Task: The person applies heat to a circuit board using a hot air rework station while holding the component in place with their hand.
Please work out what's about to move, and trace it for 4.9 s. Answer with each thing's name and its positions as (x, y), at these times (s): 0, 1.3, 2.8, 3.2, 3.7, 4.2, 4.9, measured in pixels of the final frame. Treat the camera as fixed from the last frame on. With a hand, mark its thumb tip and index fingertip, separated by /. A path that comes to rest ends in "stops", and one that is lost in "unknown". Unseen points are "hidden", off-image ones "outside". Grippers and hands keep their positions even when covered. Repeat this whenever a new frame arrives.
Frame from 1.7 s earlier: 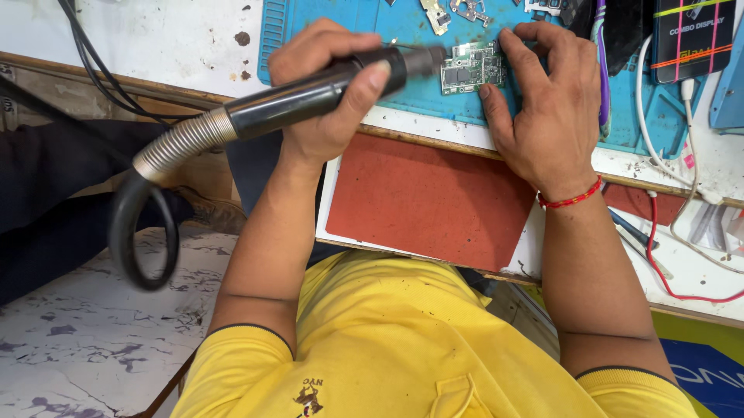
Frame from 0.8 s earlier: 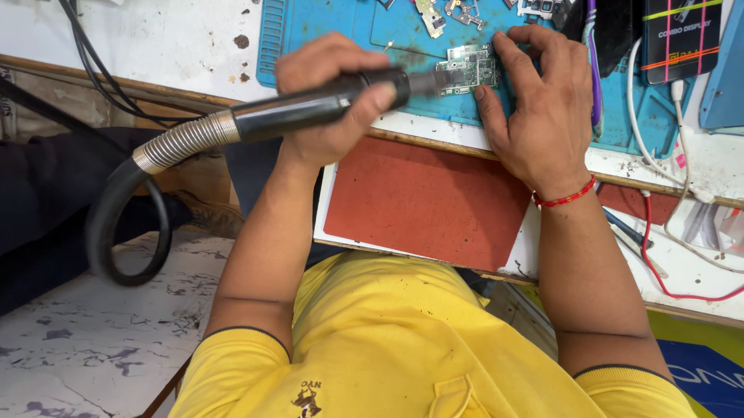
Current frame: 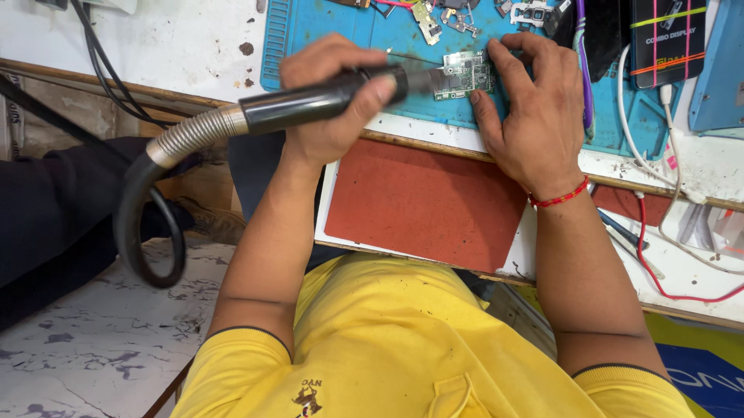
left hand: (391, 94)/(383, 68) (381, 77)/(374, 55) (383, 80)/(376, 60) (379, 80)/(374, 57) (374, 70)/(367, 46) (388, 77)/(381, 56) (391, 85)/(384, 63)

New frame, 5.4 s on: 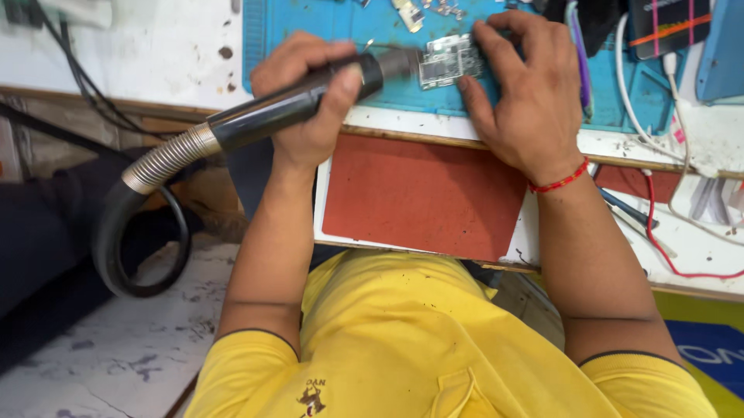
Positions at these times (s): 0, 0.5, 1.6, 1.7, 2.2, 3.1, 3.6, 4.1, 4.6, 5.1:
left hand: (355, 80)/(346, 57) (352, 80)/(345, 53) (365, 90)/(358, 57) (360, 83)/(354, 53) (364, 79)/(352, 50) (357, 74)/(348, 46) (361, 74)/(354, 46) (371, 72)/(358, 47) (370, 79)/(362, 50) (374, 80)/(365, 50)
right hand: (471, 85)/(483, 37) (471, 81)/(484, 31) (473, 82)/(484, 30) (473, 81)/(483, 32) (471, 82)/(483, 33) (473, 78)/(485, 27) (473, 80)/(491, 23) stops

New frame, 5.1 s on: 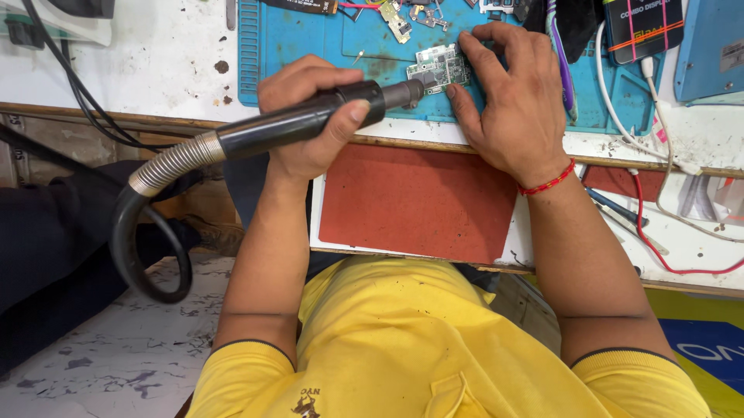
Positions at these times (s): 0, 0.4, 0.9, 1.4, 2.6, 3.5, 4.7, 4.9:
black hot air gun handpiece: (284, 125) (281, 120) (283, 120) (281, 120) (275, 123) (269, 118) (268, 94) (273, 125)
left hand: (360, 100)/(351, 73) (360, 98)/(352, 74) (359, 99)/(351, 76) (361, 97)/(349, 71) (357, 103)/(351, 80) (340, 88)/(341, 71) (355, 79)/(348, 49) (355, 111)/(352, 87)

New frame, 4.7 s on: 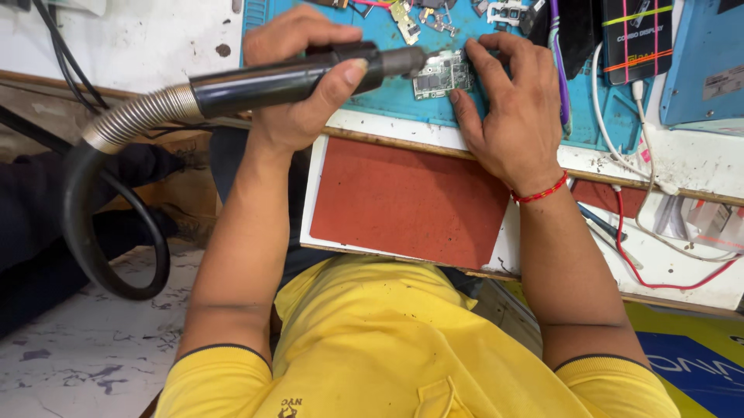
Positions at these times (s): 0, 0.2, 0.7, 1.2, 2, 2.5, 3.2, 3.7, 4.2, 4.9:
black hot air gun handpiece: (270, 84) (273, 115) (273, 108) (267, 109) (274, 106) (285, 107) (287, 104) (282, 100) (281, 99) (273, 101)
left hand: (361, 75)/(355, 44) (358, 107)/(355, 83) (354, 91)/(350, 68) (340, 83)/(335, 54) (356, 93)/(348, 66) (362, 93)/(353, 58) (365, 95)/(359, 64) (360, 79)/(352, 53) (364, 85)/(355, 55) (350, 74)/(340, 51)
right hand: (460, 96)/(474, 50) (462, 99)/(474, 54) (464, 95)/(476, 51) (461, 93)/(472, 48) (471, 103)/(479, 65) (470, 95)/(476, 53) stops

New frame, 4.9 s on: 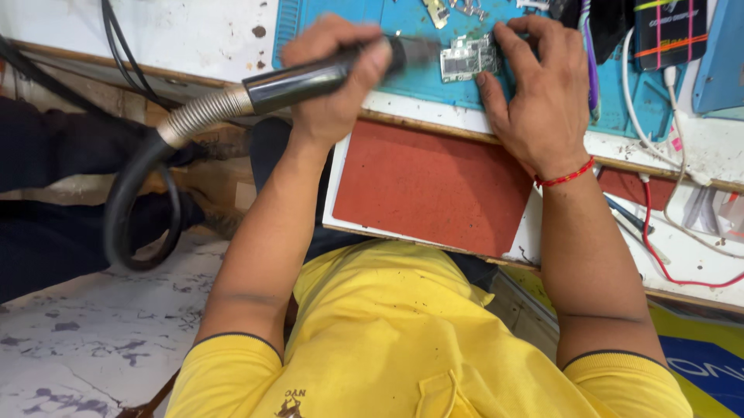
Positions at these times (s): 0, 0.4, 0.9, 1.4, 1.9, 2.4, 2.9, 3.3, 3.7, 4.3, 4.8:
black hot air gun handpiece: (307, 79) (314, 82) (322, 83) (314, 93) (314, 83) (317, 96) (319, 93) (320, 93) (318, 97) (321, 86) (314, 78)
left hand: (383, 54)/(374, 33) (393, 67)/(384, 44) (396, 74)/(386, 52) (392, 70)/(378, 40) (393, 64)/(377, 38) (396, 76)/(384, 46) (395, 70)/(379, 37) (396, 73)/(380, 38) (393, 73)/(378, 43) (401, 72)/(386, 42) (391, 65)/(381, 42)

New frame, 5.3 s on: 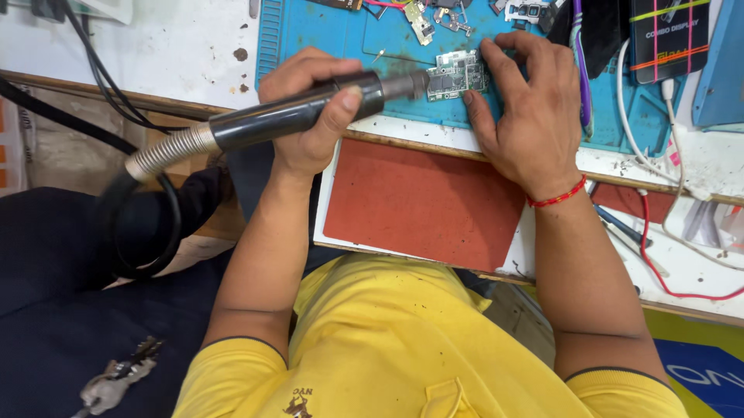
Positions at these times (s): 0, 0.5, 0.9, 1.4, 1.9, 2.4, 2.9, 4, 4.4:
black hot air gun handpiece: (281, 117) (284, 120) (286, 125) (288, 125) (284, 122) (284, 122) (296, 121) stops
right hand: (475, 100)/(490, 53) (474, 99)/(489, 53) (473, 100)/(491, 51) (475, 100)/(492, 46) (472, 95)/(492, 41) (478, 93)/(498, 35) stops

